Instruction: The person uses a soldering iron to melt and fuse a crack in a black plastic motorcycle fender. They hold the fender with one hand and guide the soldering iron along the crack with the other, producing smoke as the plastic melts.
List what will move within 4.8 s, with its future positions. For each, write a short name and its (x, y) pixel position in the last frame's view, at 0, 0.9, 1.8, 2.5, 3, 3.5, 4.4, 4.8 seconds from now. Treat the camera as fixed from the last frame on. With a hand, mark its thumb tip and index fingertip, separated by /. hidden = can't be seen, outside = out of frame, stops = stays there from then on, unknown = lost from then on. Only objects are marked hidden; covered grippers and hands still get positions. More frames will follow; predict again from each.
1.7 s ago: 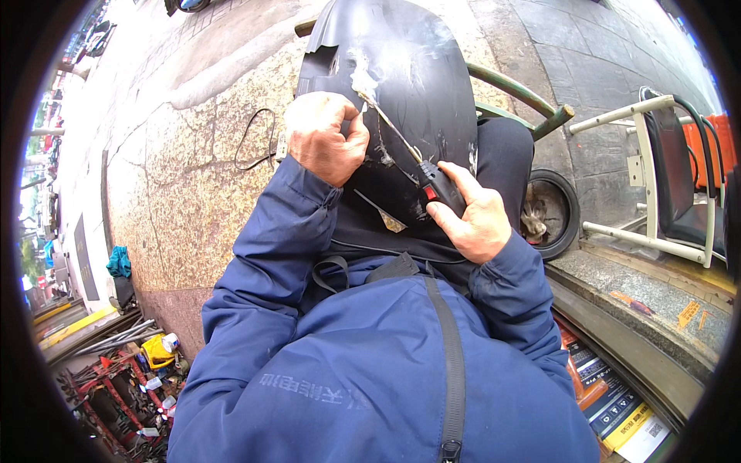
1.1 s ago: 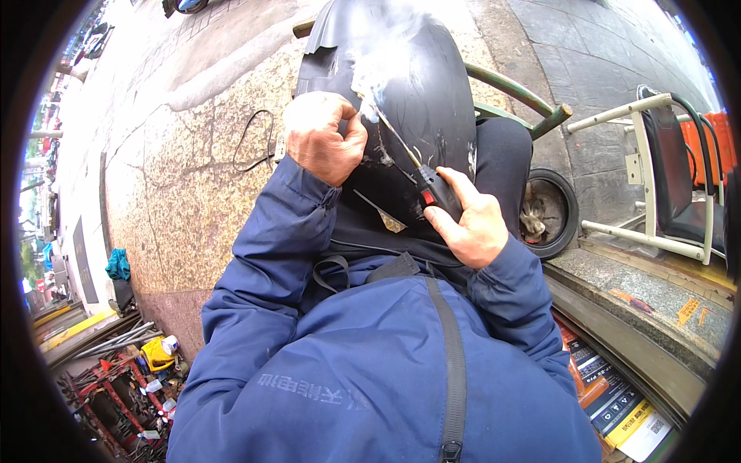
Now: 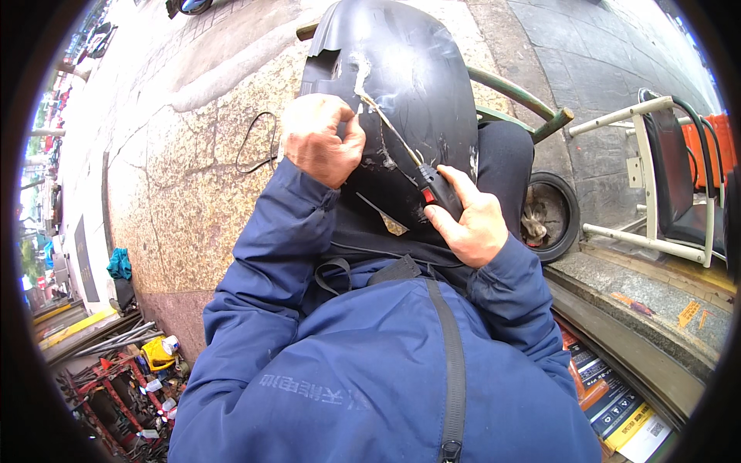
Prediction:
black soldering iron with red switch: (427, 175) (424, 182) (423, 183) (422, 183) stops
left hand: (346, 118)/(347, 116) (360, 125)/(360, 120) (365, 125)/(366, 119) (367, 127)/(370, 120) (329, 107)/(313, 86) (319, 96)/(324, 86) (322, 101)/(329, 91) (324, 100)/(332, 92)
right hand: (430, 211)/(440, 172) (427, 218)/(440, 178) (426, 217)/(438, 179) (424, 217)/(437, 179) (422, 221)/(435, 183) (421, 219)/(436, 182) (415, 221)/(431, 184) (413, 222)/(431, 188)

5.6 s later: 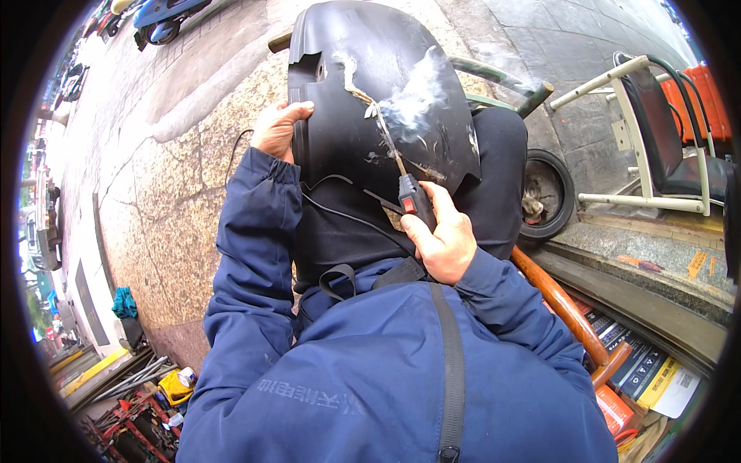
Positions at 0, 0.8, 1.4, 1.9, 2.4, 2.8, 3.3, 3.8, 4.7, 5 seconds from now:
black soldering iron with red switch: (408, 184) (403, 182) (404, 185) (412, 178) (416, 172) (419, 172) (414, 174) (420, 159) (422, 149) (419, 153)
left hand: (308, 106)/(315, 98) (309, 106)/(316, 100) (310, 107)/(316, 100) (318, 109)/(309, 96) (357, 124)/(358, 114) (361, 126)/(362, 116) (340, 118)/(345, 106) (313, 112)/(289, 89) stops
right hand: (404, 221)/(417, 187) (404, 217)/(421, 176) (406, 223)/(420, 181) (413, 215)/(428, 178) (418, 208)/(431, 170) (419, 208)/(430, 171) (417, 210)/(429, 172) (425, 195)/(435, 158) (429, 186)/(436, 147) (428, 189)/(434, 152)

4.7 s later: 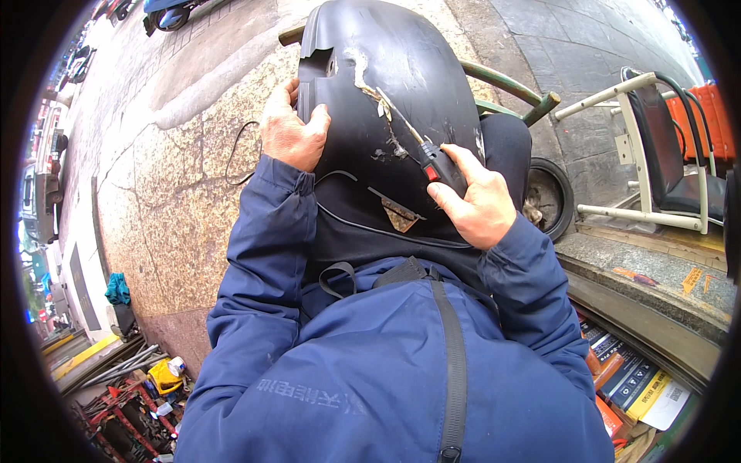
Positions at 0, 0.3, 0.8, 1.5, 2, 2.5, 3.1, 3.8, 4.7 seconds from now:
black soldering iron with red switch: (428, 152) (425, 155) (423, 153) (425, 147) (423, 146) (422, 143) (417, 145) (414, 135) (413, 132)
right hand: (433, 189)/(442, 151) (433, 192)/(440, 156) (431, 190)/(439, 152) (433, 185)/(441, 149) (430, 185)/(438, 147) (431, 180)/(438, 143) (423, 179)/(431, 140) (424, 172)/(430, 134) (424, 168)/(429, 130)

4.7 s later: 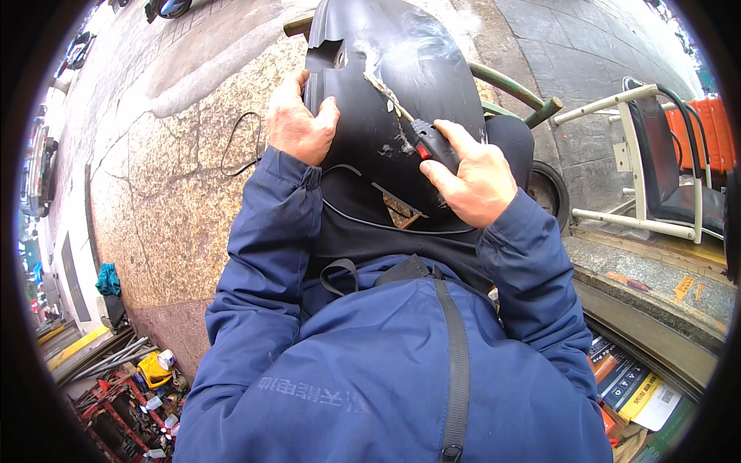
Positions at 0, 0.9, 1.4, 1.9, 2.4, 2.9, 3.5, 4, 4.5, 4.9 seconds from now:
black soldering iron with red switch: (421, 130) (422, 130) (423, 129) (418, 128) (419, 122) (422, 115) stops

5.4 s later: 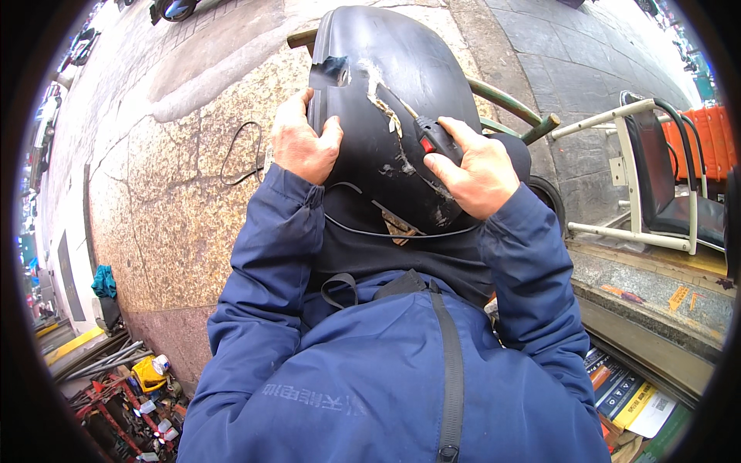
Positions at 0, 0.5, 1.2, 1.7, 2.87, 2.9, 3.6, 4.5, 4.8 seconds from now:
black soldering iron with red switch: (425, 125) (435, 123) (444, 123) (444, 128) (437, 136) (438, 137) (442, 127) (437, 167) (432, 179)
cracked black plastic fender: (396, 108) (398, 107) (397, 87) (396, 88) (393, 91) (393, 91) (392, 89) (388, 101) (387, 104)
left hand: (332, 119)/(308, 93) (305, 72)/(324, 69) (329, 95)/(359, 87) (326, 105)/(363, 91) (320, 110)/(360, 94) (320, 110)/(360, 94) (318, 110)/(359, 91) (301, 114)/(334, 103) (303, 121)/(324, 114)
right hand: (431, 160)/(440, 125) (438, 158)/(449, 124) (445, 157)/(452, 128) (448, 160)/(453, 126) (446, 172)/(447, 129) (447, 171)/(448, 129) (452, 161)/(455, 119) (444, 205)/(451, 163) (436, 216)/(445, 175)

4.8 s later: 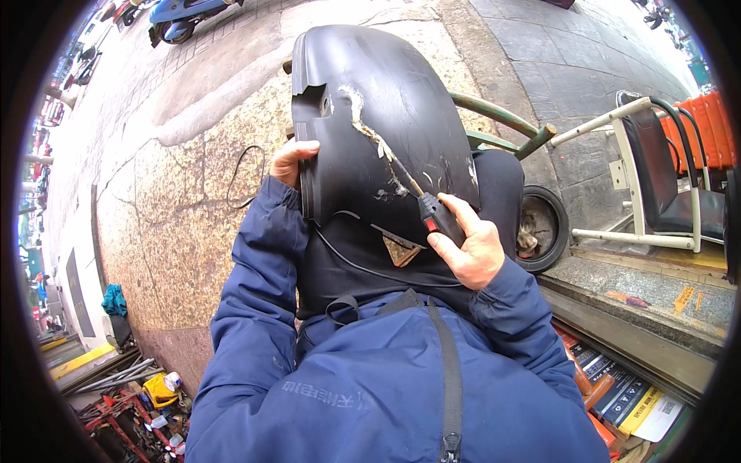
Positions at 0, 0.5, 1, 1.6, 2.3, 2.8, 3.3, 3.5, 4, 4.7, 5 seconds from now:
black soldering iron with red switch: (427, 204) (425, 208) (424, 210) (422, 210) (425, 204) (428, 200) (428, 201) (425, 206) (423, 212) (420, 216) (420, 220)
right hand: (432, 239)/(439, 198) (430, 244)/(439, 205) (426, 243)/(437, 203) (424, 245)/(435, 206) (428, 239)/(439, 199) (436, 235)/(443, 195) (432, 238)/(440, 196) (429, 240)/(439, 199) (425, 246)/(437, 205) (420, 252)/(432, 214) (416, 254)/(433, 214)

